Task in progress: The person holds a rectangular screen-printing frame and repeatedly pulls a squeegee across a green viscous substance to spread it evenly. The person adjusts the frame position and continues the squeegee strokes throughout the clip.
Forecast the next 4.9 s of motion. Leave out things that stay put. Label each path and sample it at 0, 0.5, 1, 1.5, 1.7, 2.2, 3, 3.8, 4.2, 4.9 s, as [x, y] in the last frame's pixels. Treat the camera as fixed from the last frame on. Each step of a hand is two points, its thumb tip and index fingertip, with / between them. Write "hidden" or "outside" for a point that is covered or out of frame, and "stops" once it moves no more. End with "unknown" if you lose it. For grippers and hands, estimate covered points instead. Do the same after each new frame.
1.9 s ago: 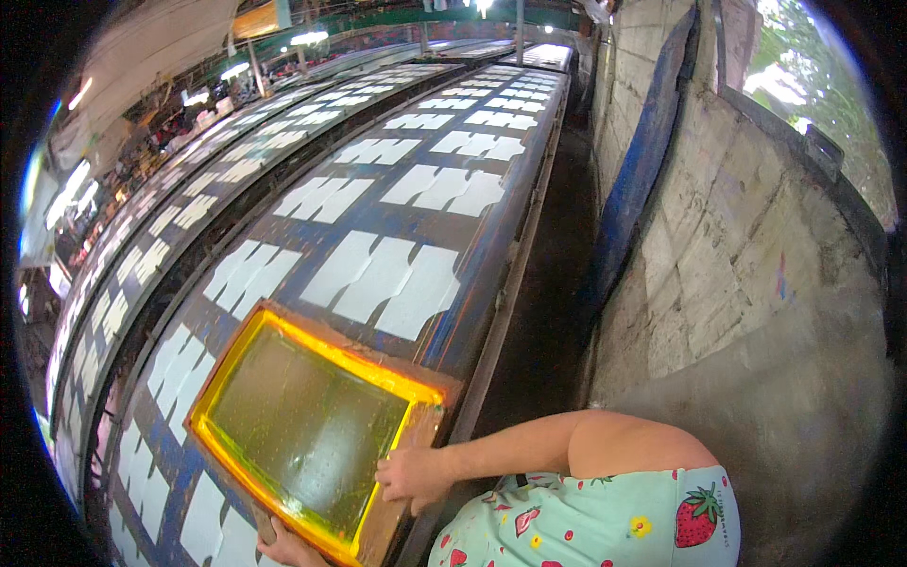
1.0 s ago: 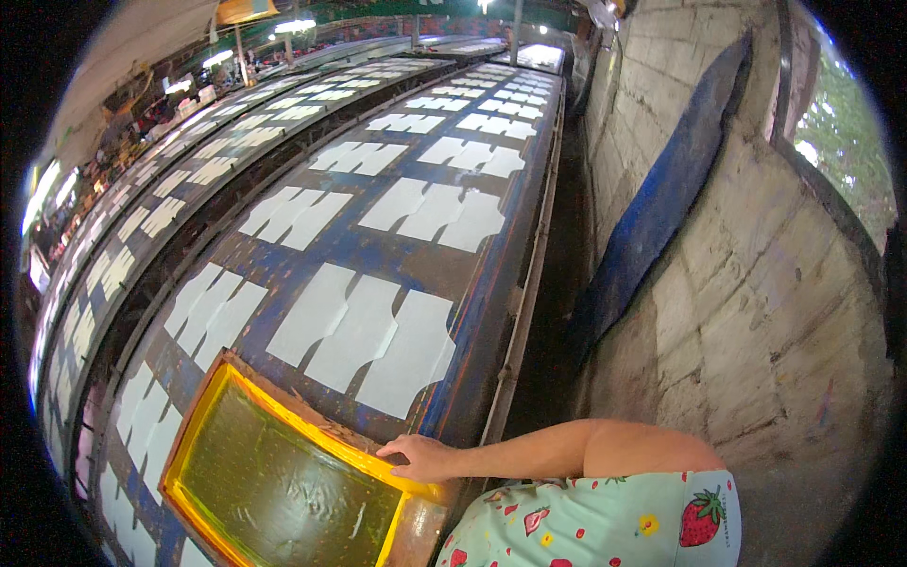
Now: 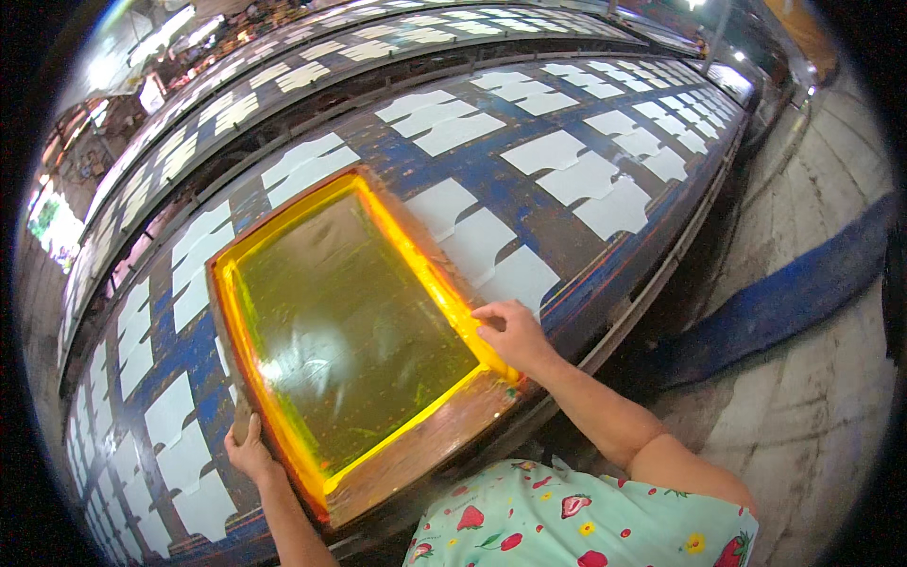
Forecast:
wooden screen-printing frame with yellow-green mesh: [351, 333] [449, 269] [467, 264] [462, 271] [455, 277] [459, 282] [453, 278] [459, 284] [459, 282] [474, 274]
wooden squeegee: [422, 448] [534, 381] [540, 370] [539, 352] [536, 346] [541, 362] [404, 205] [419, 221] [490, 303] [549, 367]
left hand: [255, 417]/[238, 418] [353, 368]/[332, 373] [370, 360]/[348, 367] [370, 350]/[359, 359] [373, 348]/[358, 358] [376, 346]/[355, 355] [370, 366]/[357, 372] [368, 372]/[360, 378] [367, 357]/[352, 362] [370, 354]/[342, 364]
right hand: [479, 329]/[477, 314] [571, 273]/[567, 263] [587, 292]/[582, 268] [558, 355]/[533, 350] [555, 340]/[530, 344] [557, 360]/[534, 356] [413, 206]/[394, 207] [428, 217]/[405, 217] [504, 300]/[481, 303] [563, 383]/[547, 364]

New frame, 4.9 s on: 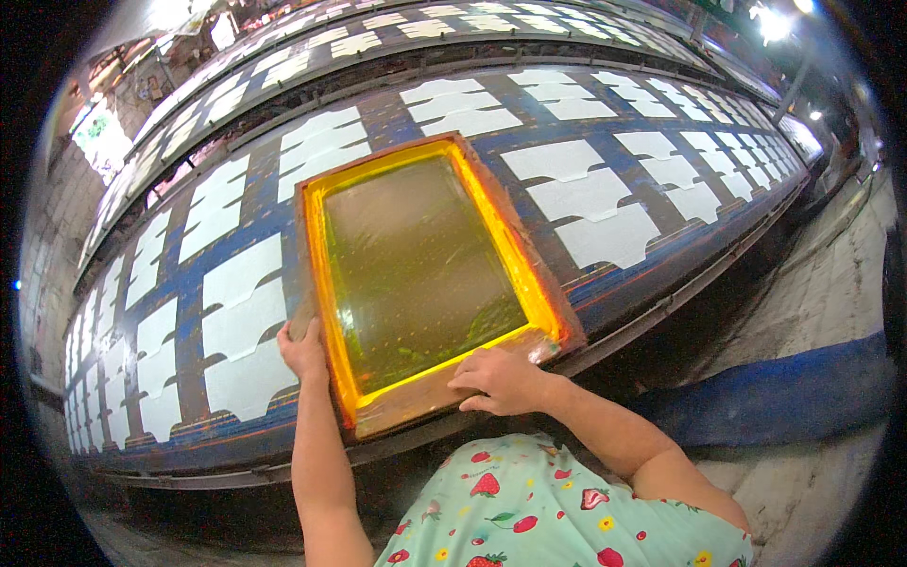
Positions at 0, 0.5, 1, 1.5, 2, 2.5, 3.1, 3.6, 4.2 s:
wooden screen-printing frame with yellow-green mesh: [418, 269] [418, 261] [417, 262] [439, 240] [555, 200] [588, 191] [595, 197] [589, 214] [583, 209]
wooden squeegee: [456, 384] [453, 391] [460, 391] [485, 370] [611, 316] [645, 296] [645, 279] [648, 290] [596, 208]
left hand: [314, 320]/[291, 322] [306, 329]/[286, 331] [311, 335]/[294, 337] [315, 311]/[297, 313] [458, 260]/[435, 260] [511, 246]/[490, 248] [506, 242]/[493, 249] [512, 236]/[490, 241] [506, 244]/[489, 248]
right hand: [466, 406]/[457, 381] [549, 297]/[545, 276] [541, 295]/[539, 279] [563, 263]/[560, 248] [647, 235]/[645, 226] [671, 231]/[667, 220] [665, 282]/[652, 274] [665, 287]/[649, 281] [605, 211]/[591, 205]

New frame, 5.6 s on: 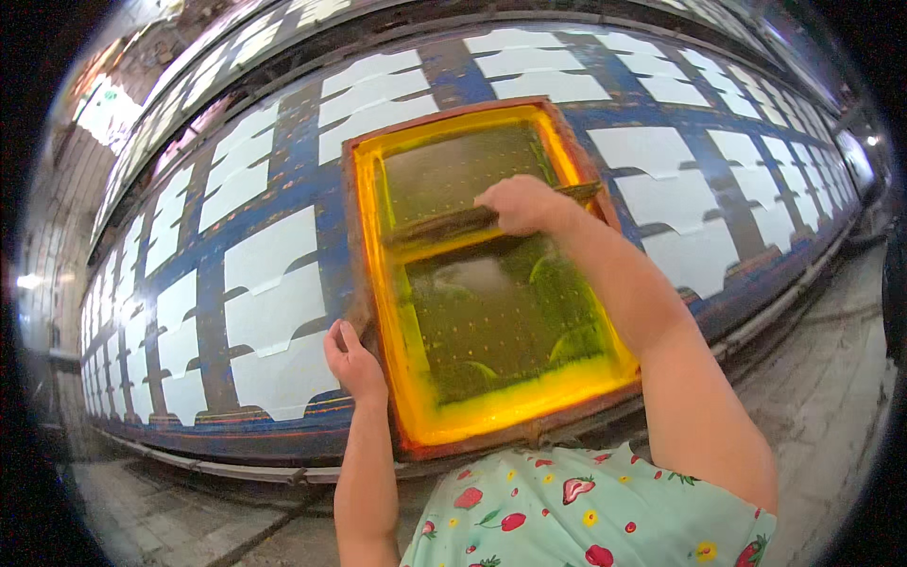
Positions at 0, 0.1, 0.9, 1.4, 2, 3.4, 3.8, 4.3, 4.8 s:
wooden screen-printing frame with yellow-green mesh: [485, 266] [483, 266] [497, 271] [503, 255] [493, 256] [680, 204] [686, 208] [692, 214] [681, 223]
wooden squeegee: [492, 215] [494, 226] [532, 405] [522, 401] [529, 411] [708, 328] [711, 327] [719, 313] [722, 323]
left hand: [344, 327]/[342, 324] [344, 324]/[343, 320] [364, 309]/[337, 304] [353, 313]/[328, 313] [361, 322]/[336, 322] [588, 252]/[556, 251] [588, 251]/[558, 252] [599, 243]/[569, 246] [608, 243]/[575, 240]
right hand: [507, 207]/[480, 197] [514, 232]/[488, 222] [525, 437]/[518, 404] [636, 325]/[639, 299] [629, 310]/[628, 291] [746, 249]/[744, 237] [749, 300]/[748, 278] [731, 314]/[716, 304] [732, 327]/[719, 315]

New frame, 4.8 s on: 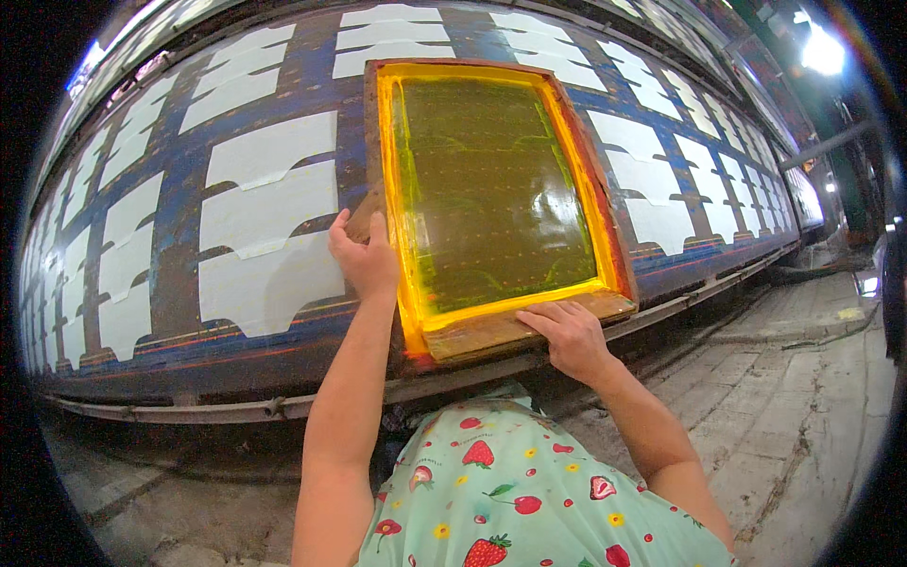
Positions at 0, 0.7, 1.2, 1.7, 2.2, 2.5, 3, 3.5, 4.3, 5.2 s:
wooden screen-printing frame with yellow-green mesh: [486, 198] [488, 190] [479, 181] [485, 186] [490, 192] [495, 193] [508, 192] [501, 188] [523, 181] [648, 181]
wooden squeegee: [530, 325] [479, 136] [464, 74] [477, 92] [508, 213] [531, 291] [540, 319] [513, 325] [545, 322] [671, 284]
left hand: [375, 215]/[345, 212] [360, 228]/[335, 227] [352, 237]/[327, 240] [353, 231]/[332, 234] [359, 220]/[339, 220] [373, 218]/[343, 214] [354, 220]/[323, 218] [346, 228]/[319, 229] [351, 223]/[325, 224] [575, 203]/[558, 197]
right hand: [547, 331]/[524, 313] [489, 139]/[467, 128] [478, 76]/[457, 64] [484, 94]/[467, 85] [524, 217]/[500, 206] [540, 296]/[518, 283] [550, 350]/[545, 325] [608, 262]/[606, 246] [631, 249]/[629, 234] [698, 237]/[697, 231]

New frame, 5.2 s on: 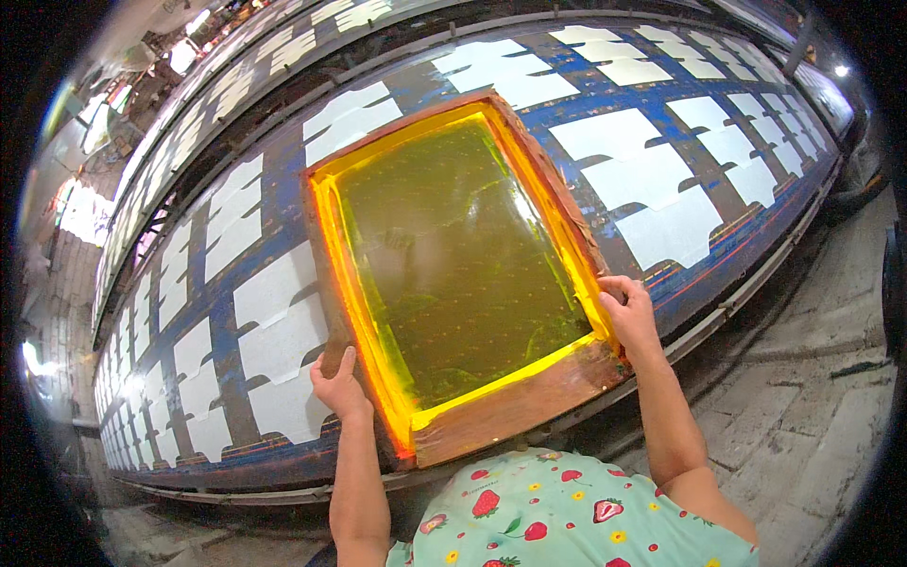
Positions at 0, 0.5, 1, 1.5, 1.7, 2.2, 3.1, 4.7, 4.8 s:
wooden screen-printing frame with yellow-green mesh: [453, 266] [468, 269] [464, 283] [458, 286] [456, 275] [457, 274] [461, 266] [485, 278] [483, 273]
wooden squeegee: [517, 407] [524, 403] [523, 389] [538, 405] [527, 378] [452, 229] [431, 159] [525, 404] [530, 400]
left hand: [348, 349]/[329, 350] [357, 340]/[347, 345] [362, 334]/[354, 337] [368, 332]/[348, 333] [367, 336]/[348, 335] [362, 349]/[348, 349] [358, 352]/[345, 355] [358, 341]/[335, 346] [356, 340]/[334, 346]
right hand: [600, 297]/[602, 284] [587, 374]/[580, 348] [540, 391]/[511, 378] [553, 409]/[527, 397] [540, 386]/[515, 374] [461, 235]/[436, 230] [435, 159]/[417, 154] [586, 380]/[583, 358] [618, 325]/[618, 300]

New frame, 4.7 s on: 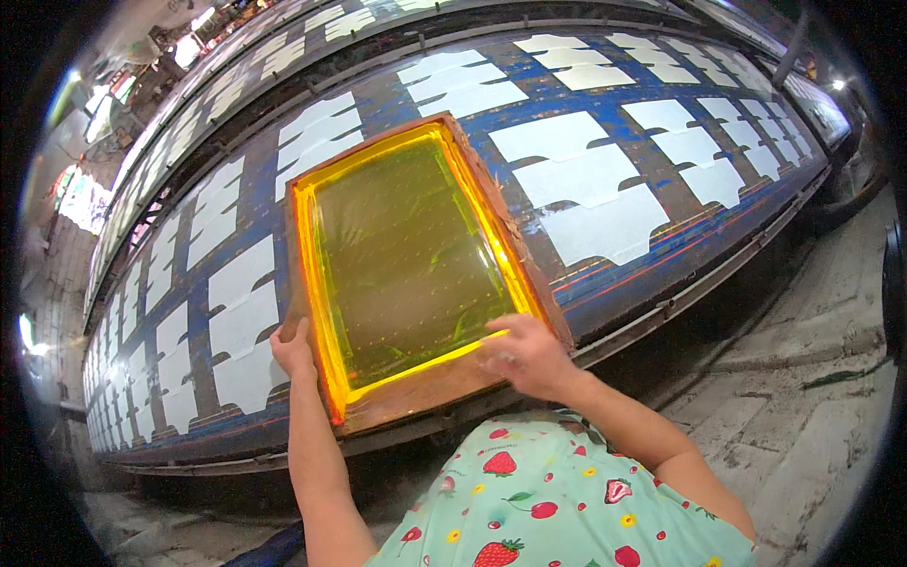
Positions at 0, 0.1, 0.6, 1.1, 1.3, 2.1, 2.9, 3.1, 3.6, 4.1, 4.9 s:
wooden screen-printing frame with yellow-green mesh: [408, 265] [408, 261] [405, 253] [413, 243] [433, 233] [583, 182] [595, 189] [597, 185] [589, 189] [579, 184] [567, 190]
wooden squeegee: [442, 387] [447, 383] [447, 388] [458, 376] [483, 362] [633, 296] [654, 281] [650, 268] [650, 277] [589, 184] [526, 100]
left hand: [304, 320]/[286, 324] [303, 320]/[285, 325] [307, 324]/[290, 326] [304, 317]/[287, 319] [317, 305]/[298, 307] [477, 237]/[449, 241] [486, 233]/[461, 238] [487, 228]/[465, 237] [494, 222]/[467, 230] [495, 226]/[475, 234] [493, 239]/[478, 246]
right hand: [491, 364]/[486, 342] [532, 314]/[531, 288] [537, 294]/[534, 277] [547, 272]/[543, 257] [568, 257]/[565, 243] [678, 212]/[675, 205] [672, 288]/[658, 270] [670, 274]/[651, 262] [667, 278]/[647, 270] [608, 185]/[586, 179] [536, 97]/[519, 91]

